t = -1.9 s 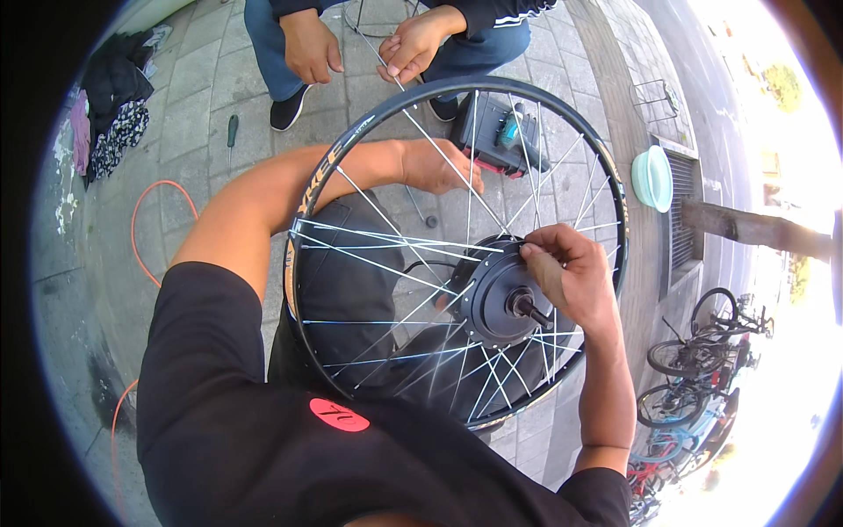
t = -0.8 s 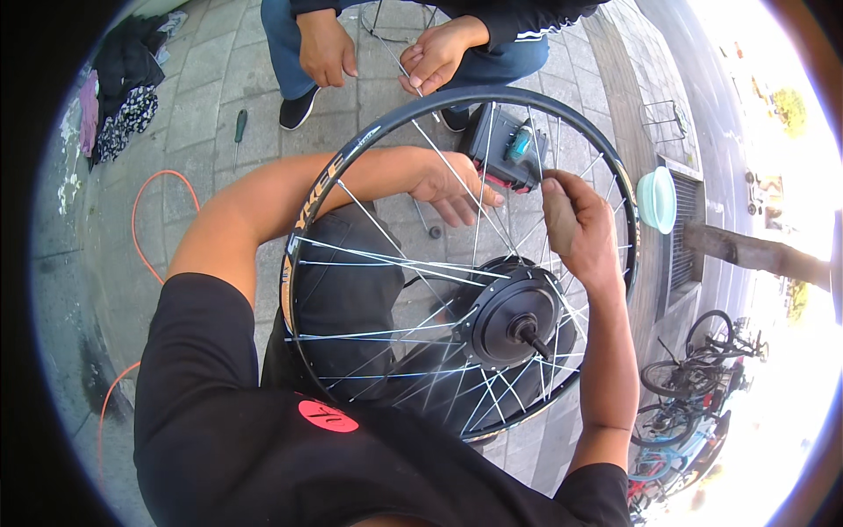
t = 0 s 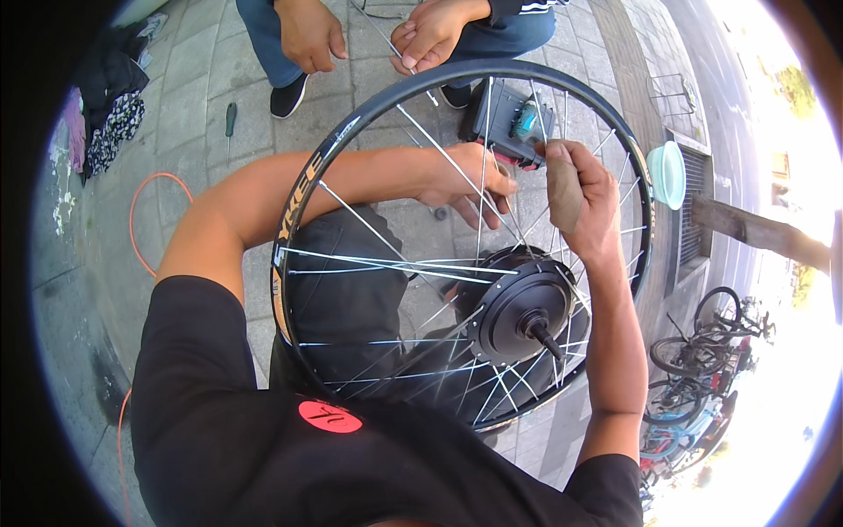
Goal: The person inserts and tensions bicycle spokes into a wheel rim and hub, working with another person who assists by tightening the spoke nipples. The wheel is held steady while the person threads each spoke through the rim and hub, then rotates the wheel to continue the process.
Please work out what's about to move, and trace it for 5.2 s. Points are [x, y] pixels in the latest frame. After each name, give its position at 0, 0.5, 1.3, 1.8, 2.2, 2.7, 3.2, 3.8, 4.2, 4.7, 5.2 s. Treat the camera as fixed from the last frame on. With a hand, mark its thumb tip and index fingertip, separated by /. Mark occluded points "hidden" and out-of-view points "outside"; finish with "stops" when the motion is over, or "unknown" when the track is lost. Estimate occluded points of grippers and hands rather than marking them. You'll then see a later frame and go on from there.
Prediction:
silver wheel spoke: [503, 211] [499, 217] [498, 197] [489, 204] [493, 203] [481, 199] [475, 168] [496, 203] [490, 199] [487, 194] [483, 191]
left hand: [518, 192]/[507, 195] [501, 180]/[494, 199] [494, 151]/[492, 161] [471, 158]/[470, 166] [466, 162]/[472, 171] [459, 184]/[460, 190] [464, 134]/[451, 144] [467, 150]/[473, 169] [467, 165]/[460, 182] [444, 143]/[453, 153] [458, 152]/[456, 169]
right hand: [554, 149]/[543, 151] [547, 146]/[535, 151] [542, 170]/[545, 163] [542, 225]/[545, 203] [551, 281]/[550, 262] [551, 285]/[535, 249] [553, 286]/[529, 247] [556, 278]/[545, 242] [551, 275]/[545, 256] stops

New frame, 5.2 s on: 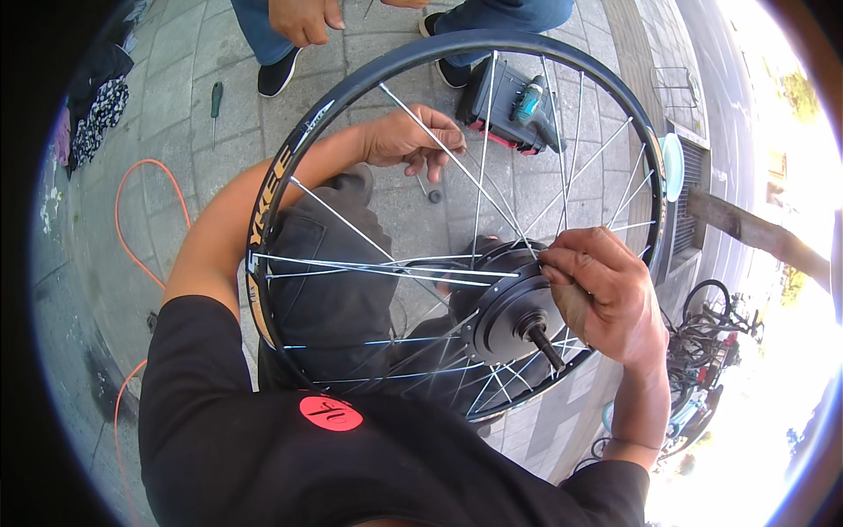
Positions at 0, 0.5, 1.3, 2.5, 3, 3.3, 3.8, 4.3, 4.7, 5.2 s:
silver wheel spoke: [485, 182] [483, 180] [487, 186] [493, 199] [516, 180] [516, 174] [526, 169] [507, 160] [501, 172] [504, 160]
left hand: [457, 138]/[454, 155] [429, 125]/[448, 135] [475, 143]/[472, 159] [492, 166]/[482, 165] [526, 182]/[521, 190] [527, 177]/[523, 184] [535, 169]/[538, 165] [518, 167]/[513, 161] [512, 172]/[507, 170] [519, 170]/[518, 174]
right hand: [558, 276]/[550, 257] [555, 273]/[549, 257] [556, 268]/[550, 252] [543, 281]/[546, 254] [546, 278]/[538, 246] [550, 276]/[536, 245] [542, 272]/[528, 245] [540, 267]/[526, 236] [544, 273]/[542, 245] [538, 259]/[536, 256]

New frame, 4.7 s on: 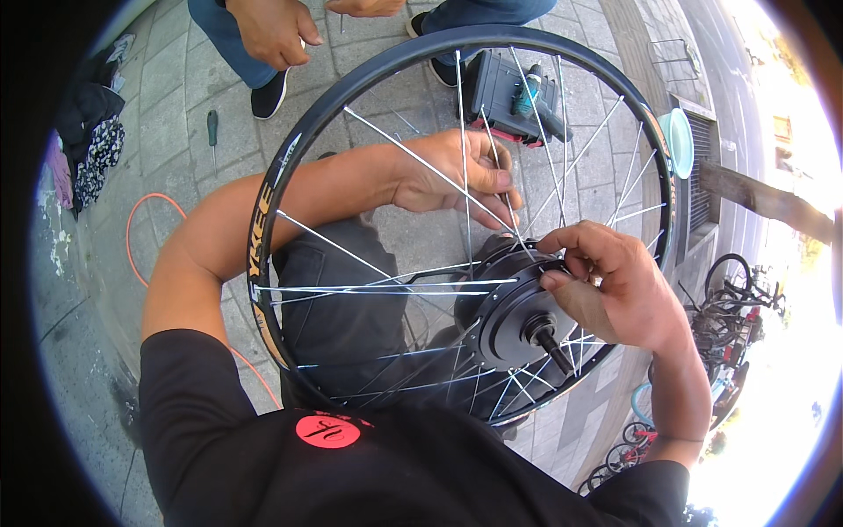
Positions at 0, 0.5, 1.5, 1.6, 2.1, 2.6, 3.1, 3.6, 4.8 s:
silver wheel spoke: [502, 178] [504, 166] [519, 176] [498, 215] [506, 181] [431, 138] [207, 222] hidden [565, 329]
left hand: [514, 176]/[509, 173] [520, 174]/[521, 177] [526, 160]/[524, 170] [520, 190]/[515, 201] [528, 214]/[513, 199] [441, 138]/[433, 134] [221, 214]/[224, 206] [431, 377]/[459, 364] [504, 370]/[514, 353]
right hand: [554, 281]/[550, 252] [547, 267]/[545, 263] [558, 269]/[549, 260] [560, 268]/[552, 263] [557, 261]/[553, 261] [569, 244]/[566, 244] [626, 276]/[614, 274] [700, 339]/[695, 284] [676, 306]/[656, 275]

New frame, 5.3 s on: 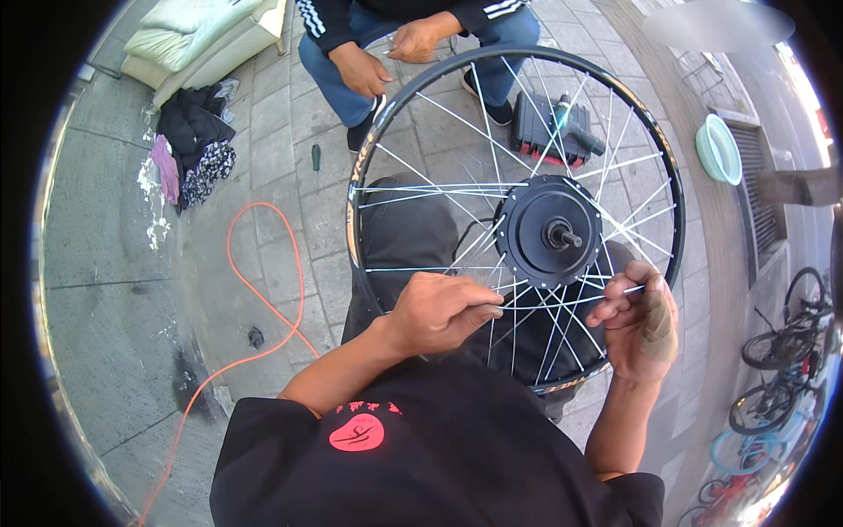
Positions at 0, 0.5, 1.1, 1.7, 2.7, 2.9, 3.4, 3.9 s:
black bicycle wheel with hub motor: [533, 224] [529, 229] [483, 241] [452, 247] [442, 250] [463, 247] [597, 236] [597, 236]
silver wheel spoke: [553, 306] [446, 195] hidden hidden hidden hidden [639, 313] hidden
silver wheel spoke: hidden hidden hidden [511, 188] [511, 209] [550, 226] [747, 343] [689, 330]
left hand: [494, 310]/[498, 298] [405, 218]/[408, 203] [345, 219]/[319, 189] [320, 254]/[290, 227] [330, 254]/[300, 226] [339, 243]/[315, 214] [588, 290]/[597, 249] [568, 301]/[575, 293]
right hand: [665, 277]/[631, 264] [696, 320]/[691, 313] [567, 247]/[556, 247] [518, 221]/[508, 204] [518, 228]/[519, 222] [531, 252]/[532, 252] [680, 311]/[684, 303] [619, 295]/[607, 312]

